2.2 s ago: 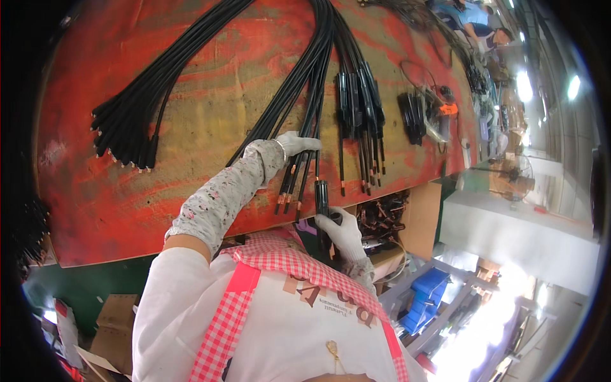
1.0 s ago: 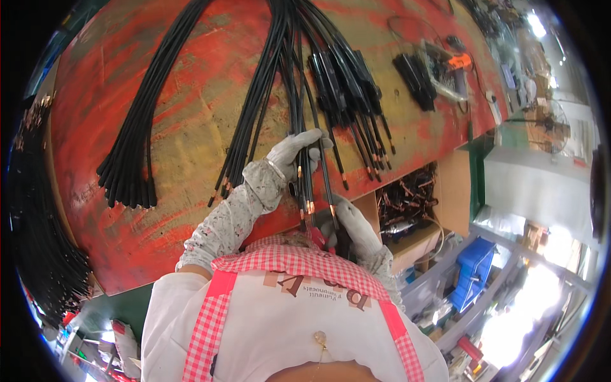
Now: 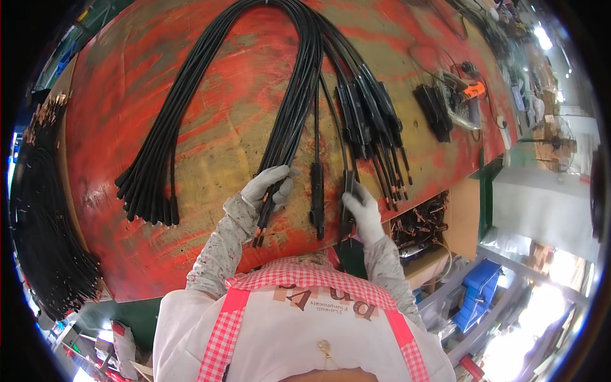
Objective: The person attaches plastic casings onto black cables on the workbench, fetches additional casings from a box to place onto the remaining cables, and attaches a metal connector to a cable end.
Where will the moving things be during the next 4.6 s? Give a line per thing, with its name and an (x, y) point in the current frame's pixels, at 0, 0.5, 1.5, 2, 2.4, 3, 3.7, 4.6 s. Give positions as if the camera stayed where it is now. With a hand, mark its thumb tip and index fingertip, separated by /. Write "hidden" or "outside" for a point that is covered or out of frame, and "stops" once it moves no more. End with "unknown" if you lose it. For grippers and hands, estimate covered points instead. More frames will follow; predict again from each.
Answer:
bundle of black cables: (305, 81) (303, 71) (307, 73) (310, 69) (317, 67) (315, 64) (311, 72) (305, 76)
black plastic casing: (347, 201) (330, 135) (330, 135) (330, 135) hidden hidden hidden hidden
black plastic casing: (317, 196) (320, 187) (322, 120) (321, 121) hidden hidden hidden hidden
small bunch of black plastic casings: (429, 114) (429, 114) (429, 114) (429, 114) (429, 114) (424, 102) (415, 128) (363, 232)
left hand: (285, 168)/(294, 175) (278, 158)/(299, 173) (275, 160)/(296, 170) (329, 196)/(325, 201) (330, 119)/(356, 137) (328, 123)/(331, 125) (332, 158)/(331, 161) (349, 180)/(350, 184)
right hand: (346, 195)/(349, 184) (311, 207)/(328, 180) (319, 170)/(322, 163) (314, 159)/(313, 161) (360, 147)/(342, 156) (425, 119)/(437, 108) (414, 149)/(427, 138) (358, 255)/(363, 241)

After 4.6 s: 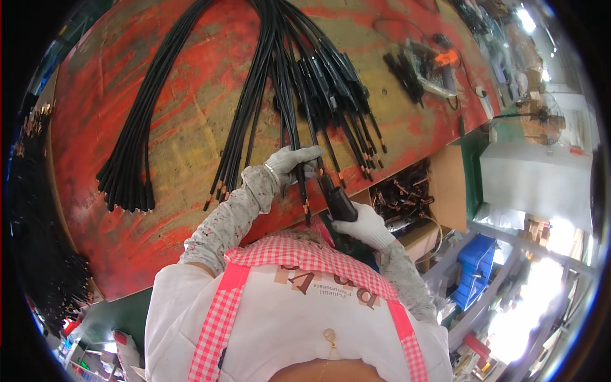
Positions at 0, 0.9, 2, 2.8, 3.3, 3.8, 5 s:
bundle of black cables: (267, 53) (271, 39) (268, 54) (275, 48) (267, 44) (261, 41) (266, 37)
small bunch of black plastic casings: (338, 202) (330, 87) (326, 234) (321, 202) (295, 175) (286, 100) hidden
left hand: (319, 149)/(320, 154) (279, 109)/(288, 111) (315, 157)/(314, 168) (308, 157)/(310, 165) (251, 134)/(262, 136) (257, 134)/(267, 132) (235, 136)/(254, 140)
right hand: (334, 226)/(341, 214) (324, 102)/(341, 92) (322, 246)/(328, 230) (312, 214)/(322, 200) (295, 151)/(284, 161) (282, 117)/(294, 111) (389, 84)/(394, 74)

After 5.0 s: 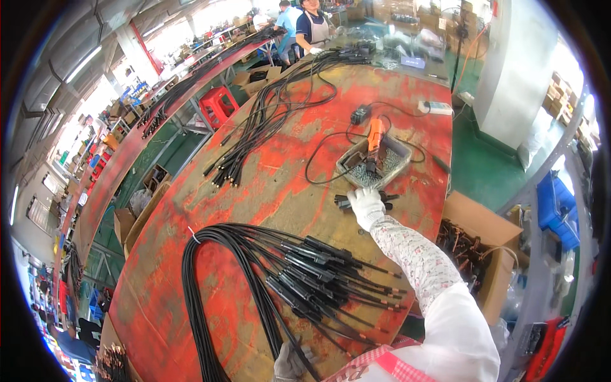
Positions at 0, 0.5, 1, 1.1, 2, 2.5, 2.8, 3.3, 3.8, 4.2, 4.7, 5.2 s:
bundle of black cables: (246, 263) (243, 268) (248, 273) (247, 277) (250, 280) (252, 282) (251, 291) (250, 289) (248, 284) (246, 282) (249, 284) (252, 281)
small bunch of black plastic casings: (366, 202) (356, 221) (358, 363) outside (362, 378) (378, 380) outside (338, 365) (339, 359) (332, 372) (331, 369) (310, 316)
left hand: (282, 344)/(298, 338) (279, 345)/(296, 339) (325, 356)/(332, 356) (331, 361)/(337, 360) (347, 363)/(352, 361) (346, 348)/(353, 349) (340, 354)/(350, 360) (291, 347)/(298, 347) (295, 348)/(302, 346) (294, 349)/(302, 346) (293, 349)/(302, 346) (298, 348)/(305, 342)
right hand: (358, 208)/(353, 196) (364, 230)/(367, 222) (353, 376)/(359, 361) outside/(363, 380) outside/(371, 378) outside/(378, 377) outside/(380, 381) (323, 354)/(330, 339) (334, 366)/(342, 345) (327, 358)/(321, 359) (329, 357)/(328, 349) (299, 319)/(300, 299)

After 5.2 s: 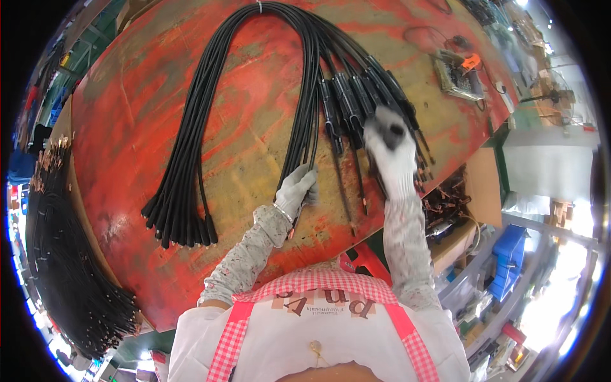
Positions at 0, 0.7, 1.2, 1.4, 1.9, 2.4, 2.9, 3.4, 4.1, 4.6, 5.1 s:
bundle of black cables: (311, 72) (305, 84) (305, 74) (304, 72) (303, 65) (303, 70) (303, 86) (306, 82) (307, 73) stops
small bunch of black plastic casings: (390, 132) (342, 239) (315, 131) (323, 120) (327, 114) (330, 119) stops
left hand: (313, 171)/(315, 170) (337, 191)/(334, 198) (324, 133)/(307, 138) (335, 127)/(309, 111) (343, 146)/(320, 117) (282, 183)/(267, 164) (283, 181)/(268, 175) (283, 189)/(278, 166) (252, 233)/(246, 214) (212, 228)/(208, 214) (214, 210)/(207, 196)
right hand: (368, 130)/(379, 112) (333, 213)/(329, 217) (352, 182)/(382, 158) (343, 192)/(380, 166) (379, 168)/(389, 156) (379, 170)/(387, 161) (378, 231)/(392, 219) (359, 307)/(372, 300) (348, 322)/(360, 316) (326, 320)/(339, 313) (288, 347)/(300, 343)

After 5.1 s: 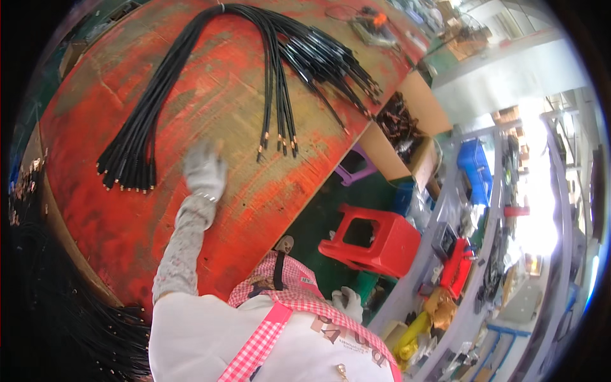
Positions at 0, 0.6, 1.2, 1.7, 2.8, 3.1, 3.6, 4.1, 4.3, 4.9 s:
left hand: (222, 161)/(215, 144) (292, 163)/(291, 153) (273, 275)/(267, 272) (242, 276)/(237, 272) (277, 269)/(270, 261) (284, 325)/(278, 315) outside outside outside outside
right hand: (335, 298)/(344, 289) (347, 293)/(358, 287) (315, 312)/(325, 304) (308, 325)/(316, 319) outside outside outside outside outside outside

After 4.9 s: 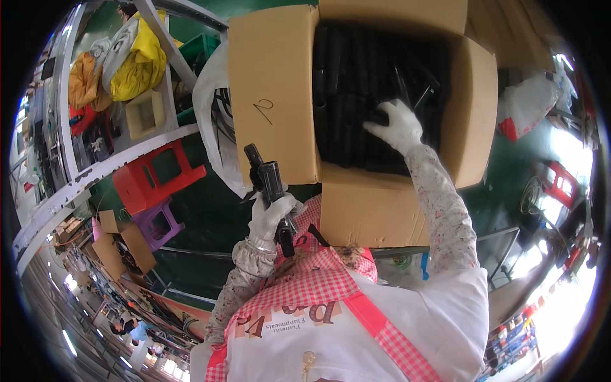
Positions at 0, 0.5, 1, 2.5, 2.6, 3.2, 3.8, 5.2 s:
handful of black plastic casings: (271, 191) (246, 221) (222, 267) (232, 290) (231, 290) (220, 310) (220, 332) (227, 334)
handful of black plastic casings: hidden (398, 89) (402, 73) (405, 91) (408, 87) (190, 220) (180, 326) (213, 324)
left hand: (288, 198)/(287, 194) (255, 217)/(258, 208) (213, 254)/(218, 245) (220, 281)/(228, 281) (221, 280)/(229, 281) (216, 305)/(221, 305) (217, 319)/(220, 329) (206, 306)/(212, 316)
right hand: (368, 125)/(380, 110) (383, 84)/(396, 77) (449, 33)/(445, 31) (386, 74)/(381, 61) (388, 69)/(384, 56) (133, 219)/(109, 186) (182, 335)/(181, 330) (204, 318)/(203, 320)

